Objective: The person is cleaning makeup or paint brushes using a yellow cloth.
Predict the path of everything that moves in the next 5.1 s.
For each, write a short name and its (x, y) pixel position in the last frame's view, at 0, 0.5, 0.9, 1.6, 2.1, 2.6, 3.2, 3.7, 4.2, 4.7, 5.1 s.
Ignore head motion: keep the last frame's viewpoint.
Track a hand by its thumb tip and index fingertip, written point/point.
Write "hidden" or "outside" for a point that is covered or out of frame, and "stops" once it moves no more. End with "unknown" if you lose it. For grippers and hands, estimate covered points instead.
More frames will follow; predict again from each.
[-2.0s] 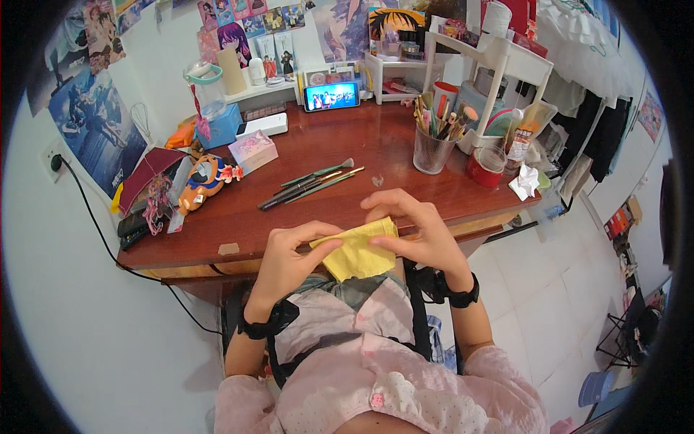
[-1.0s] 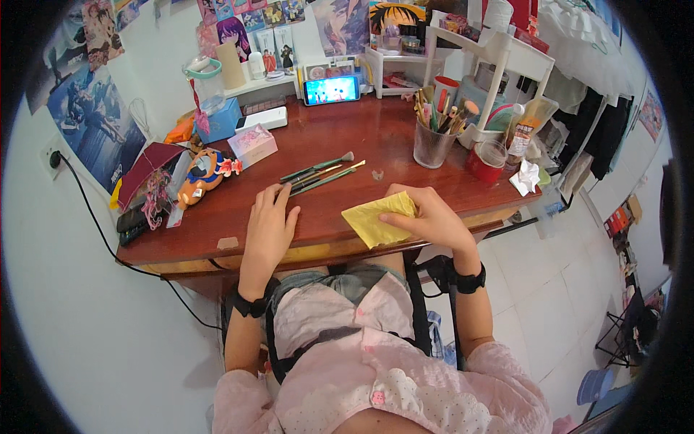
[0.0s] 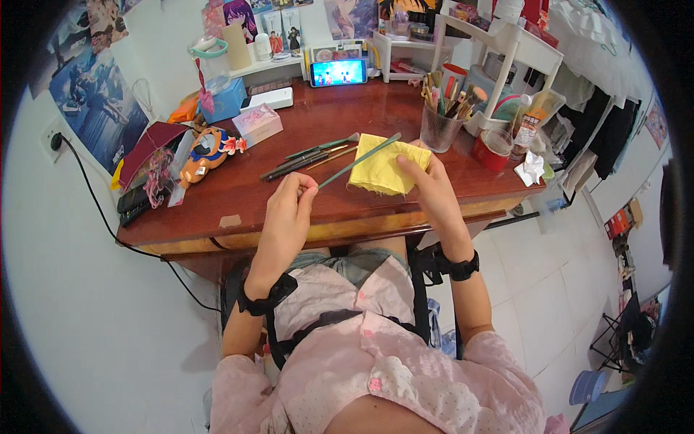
yellow cloth: (386, 166) (398, 165) (403, 162) (385, 173) (382, 178) (392, 187) (392, 182) (390, 194) (385, 196) (400, 182) (401, 182)
thin green-handled makeup brush: (354, 164) (368, 166) (374, 183) (360, 182) (361, 179) (365, 190) (363, 191) (359, 205) (359, 201) (369, 198) (369, 197)
left hand: (309, 184)/(308, 186) (328, 199)/(328, 196) (339, 214)/(340, 207) (333, 205)/(337, 189) (326, 204)/(329, 186) (332, 214)/(339, 208) (334, 207)/(337, 219) (338, 211)/(347, 234) (335, 207)/(341, 234) (348, 218)/(342, 210) (344, 215)/(342, 220)
right hand: (399, 158)/(395, 157) (412, 153)/(402, 136) (410, 152)/(401, 145) (397, 154)/(388, 153) (393, 157)/(384, 152) (393, 169)/(387, 156) (390, 170)/(390, 155) (392, 178)/(386, 158) (397, 172)/(371, 169) (405, 160)/(410, 160) (419, 158)/(398, 151)

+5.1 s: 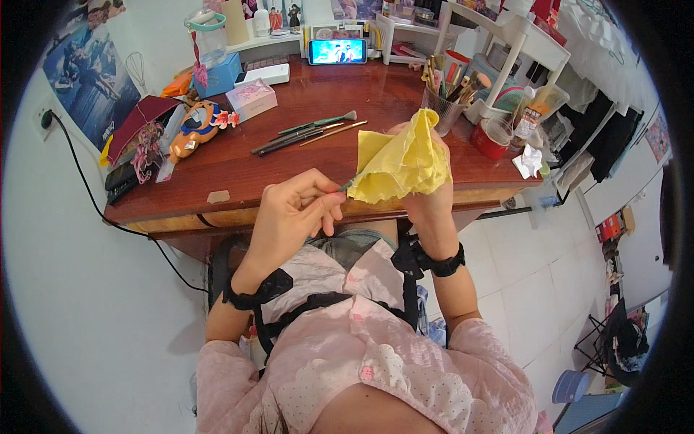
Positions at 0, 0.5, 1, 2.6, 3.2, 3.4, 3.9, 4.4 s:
yellow cloth: (400, 161) (392, 169) (378, 167) (378, 174) (383, 165) (393, 163) (408, 157) (391, 159)
thin green-handled makeup brush: (367, 173) (363, 175) (363, 167) (368, 157) (372, 155) (376, 158) (372, 166) (378, 151)
left hand: (338, 192)/(336, 197) (340, 195)/(347, 214) (335, 192)/(341, 191) (342, 197)/(347, 202) (336, 190)/(345, 195) (339, 192)/(344, 207) (342, 195)/(340, 218) (342, 182)/(344, 198)
right hand: (420, 136)/(399, 129) (391, 149)/(375, 143) (373, 156)/(367, 145) (374, 154)/(360, 141) (376, 151)/(367, 143) (385, 150)/(374, 143) (401, 145)/(390, 127) (384, 147)/(374, 132)

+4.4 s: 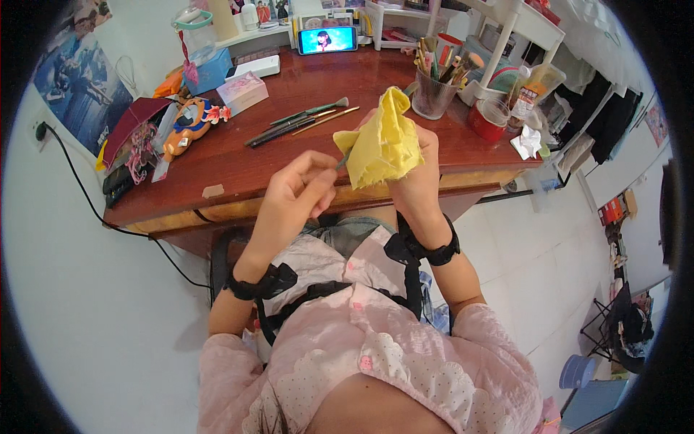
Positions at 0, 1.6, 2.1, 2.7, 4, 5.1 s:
yellow cloth: (382, 142) (320, 182) (320, 198) (312, 201) (311, 217) (319, 214)
thin green-handled makeup brush: (369, 135) (316, 156) (315, 173) (303, 169) (303, 179) (290, 166)
left hand: (333, 168)/(336, 184) (314, 170)/(303, 141) (315, 177)/(315, 160) (295, 167)/(287, 156) (289, 175)/(297, 169) (299, 163)/(296, 150)
right hand: (374, 130)/(363, 115) (343, 167)/(342, 145) (334, 178)/(333, 158) (323, 180)/(330, 167) (319, 191)/(321, 184) (321, 187)/(323, 178)

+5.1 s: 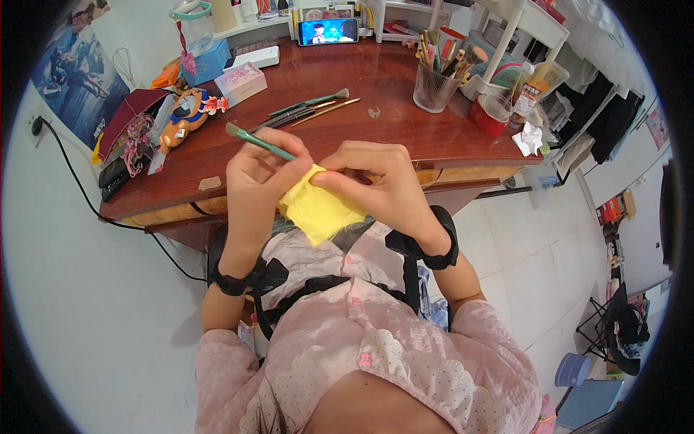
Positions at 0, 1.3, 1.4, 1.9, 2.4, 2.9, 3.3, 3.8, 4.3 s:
yellow cloth: (319, 207) (326, 173) (326, 177) (345, 172) (332, 133) (319, 156) (334, 183) (361, 135) (385, 165)
thin green-handled makeup brush: (290, 157) (274, 139) (284, 140) (294, 139) (284, 136) (286, 138) (296, 143) (307, 81) (419, 34)
left hand: (299, 154)/(296, 141) (276, 139)/(275, 131) (280, 138)/(278, 132) (291, 140)/(290, 132) (281, 135)/(280, 129) (285, 137)/(284, 130) (295, 141)/(296, 133) (320, 85)/(320, 76) (427, 37)/(427, 33)
right hand: (322, 179)/(323, 170) (348, 149)/(348, 139) (351, 152)/(351, 138) (362, 135)/(370, 122) (347, 142)/(347, 119) (342, 157)/(340, 146) (357, 166)/(354, 154) (384, 123)/(383, 114) (397, 145)/(394, 138)

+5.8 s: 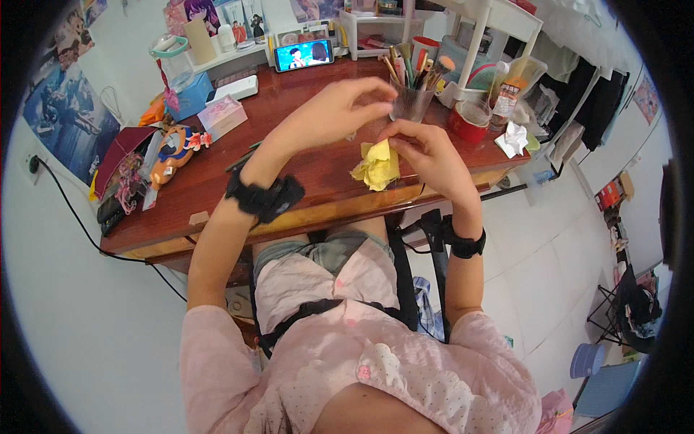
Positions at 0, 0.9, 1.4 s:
yellow cloth: (376, 165) (311, 175) (318, 191)
left hand: (384, 111)/(390, 95) (290, 153)/(295, 159) (295, 166)/(301, 173)
right hand: (395, 142)/(388, 139) (328, 171)/(324, 149) (319, 182)/(316, 179)

